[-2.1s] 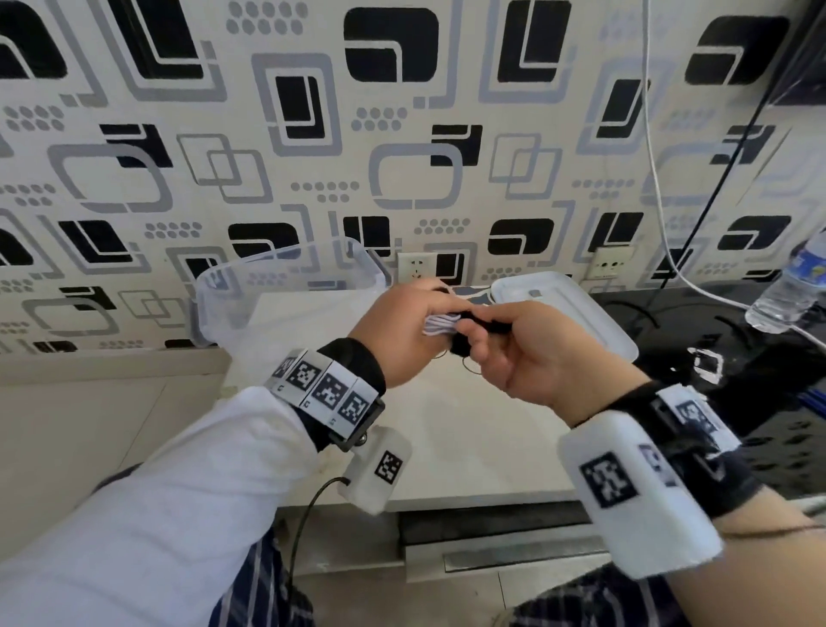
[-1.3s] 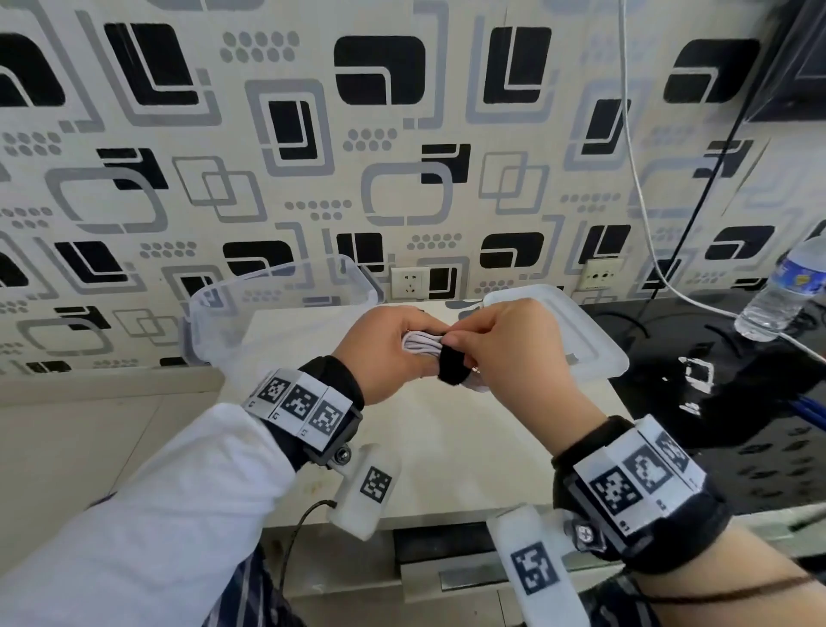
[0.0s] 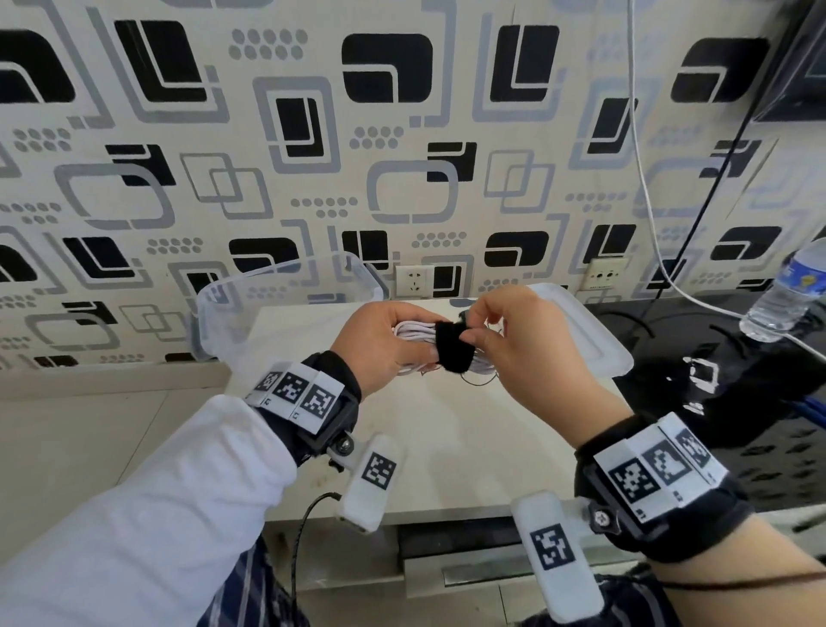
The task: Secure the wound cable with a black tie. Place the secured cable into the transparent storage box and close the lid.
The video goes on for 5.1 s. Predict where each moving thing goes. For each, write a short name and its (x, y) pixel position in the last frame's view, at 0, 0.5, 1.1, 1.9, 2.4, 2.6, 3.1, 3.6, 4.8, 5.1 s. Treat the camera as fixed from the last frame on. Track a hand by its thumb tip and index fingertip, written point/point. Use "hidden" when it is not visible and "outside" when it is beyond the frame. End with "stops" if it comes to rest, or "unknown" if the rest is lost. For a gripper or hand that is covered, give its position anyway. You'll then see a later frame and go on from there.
coiled white cable with black tie: (449, 346) (459, 367) (451, 361) (432, 382) (449, 377) (450, 380) (457, 377) (435, 347) (338, 293) (315, 286)
left hand: (436, 353)/(449, 329) (451, 376)/(456, 348) (421, 339)/(460, 332) (438, 325)/(432, 325) (459, 348)/(456, 349) (459, 350)/(458, 350) (450, 374)/(462, 354) (439, 357)/(421, 303) (239, 288)/(226, 291) (234, 334)/(213, 323)
right hand: (467, 330)/(474, 336) (452, 341)/(459, 340) (449, 329)/(438, 352) (422, 354)/(426, 380) (442, 363)/(432, 378) (445, 368)/(431, 378) (446, 360)/(426, 367) (433, 338)/(417, 350) (344, 296)/(350, 281) (316, 293)/(317, 273)

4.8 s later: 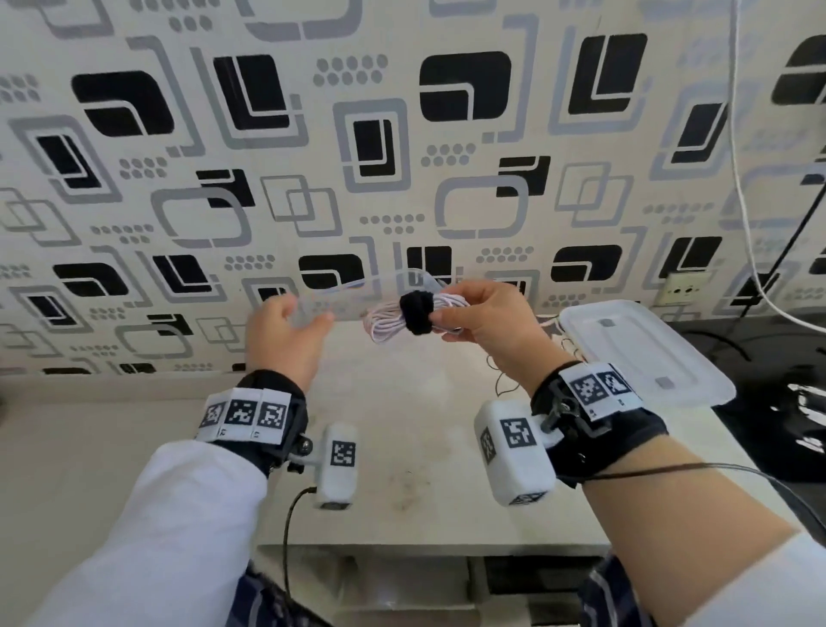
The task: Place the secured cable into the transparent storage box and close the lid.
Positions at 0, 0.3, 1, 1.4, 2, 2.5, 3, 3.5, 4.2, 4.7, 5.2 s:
coiled white cable with black tie: (416, 312) (392, 304) (427, 367) stops
transparent storage box: (368, 334) (360, 337) (408, 355) (431, 360) (442, 345) (454, 348) stops
white box lid with gray handle: (644, 352) (644, 352) (644, 352) (644, 352) (644, 352) (644, 352) (644, 352) (642, 352) (642, 346) (667, 306) (580, 267)
left hand: (329, 309)/(316, 311) (319, 352)/(297, 341) (345, 359)/(336, 338) (343, 357)/(337, 344) (344, 326)/(354, 349) (397, 282)/(393, 262) (617, 345)/(645, 348) (625, 412)/(640, 401) (621, 406)/(641, 394) (607, 321)/(616, 291) (493, 231)/(517, 269)
right hand: (432, 317)/(435, 301) (402, 314)/(405, 293) (441, 361)/(454, 338) (494, 363)/(526, 381) (515, 325)/(526, 337) (574, 305)/(573, 335) (689, 353)/(722, 386) (674, 393)/(704, 412) (712, 390)/(715, 399) (762, 347)/(755, 351) (705, 292)/(707, 296)

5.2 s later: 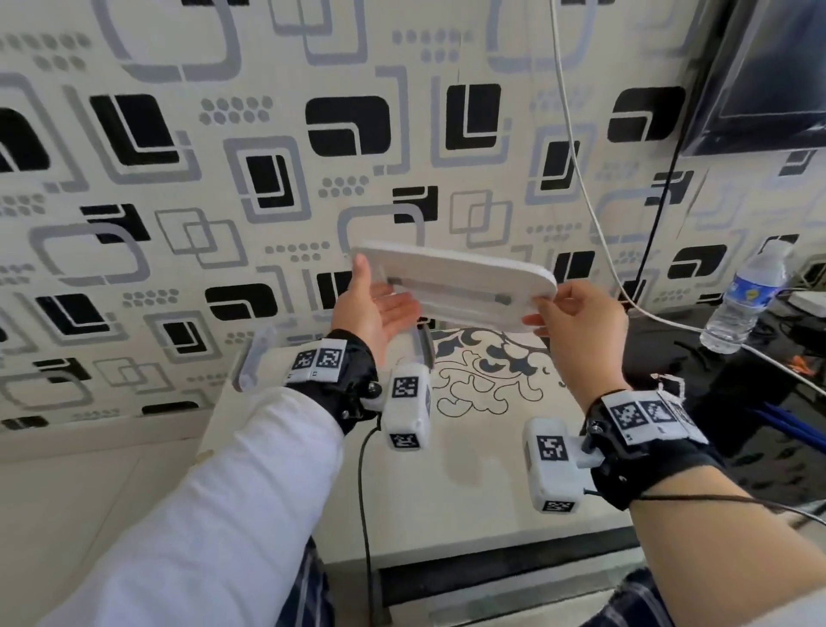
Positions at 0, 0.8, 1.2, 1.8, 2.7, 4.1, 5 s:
transparent storage box: (310, 346) (310, 346) (310, 346) (310, 346) (310, 346) (379, 380) (369, 385)
white box lid with gray handle: (454, 284) (357, 300) (327, 327) (338, 342) (339, 344) (392, 334) (382, 338)
left hand: (362, 257)/(396, 290) (281, 316)/(284, 314) (248, 347)/(251, 352) (254, 359)/(261, 365) (266, 353)/(235, 351) (319, 342)/(311, 361) (306, 349)/(300, 365)
right hand: (545, 300)/(543, 304) (433, 309)/(439, 277) (394, 329)/(390, 312) (406, 346)/(403, 328) (403, 337)/(417, 332) (459, 333)/(470, 351) (460, 336)/(466, 355)

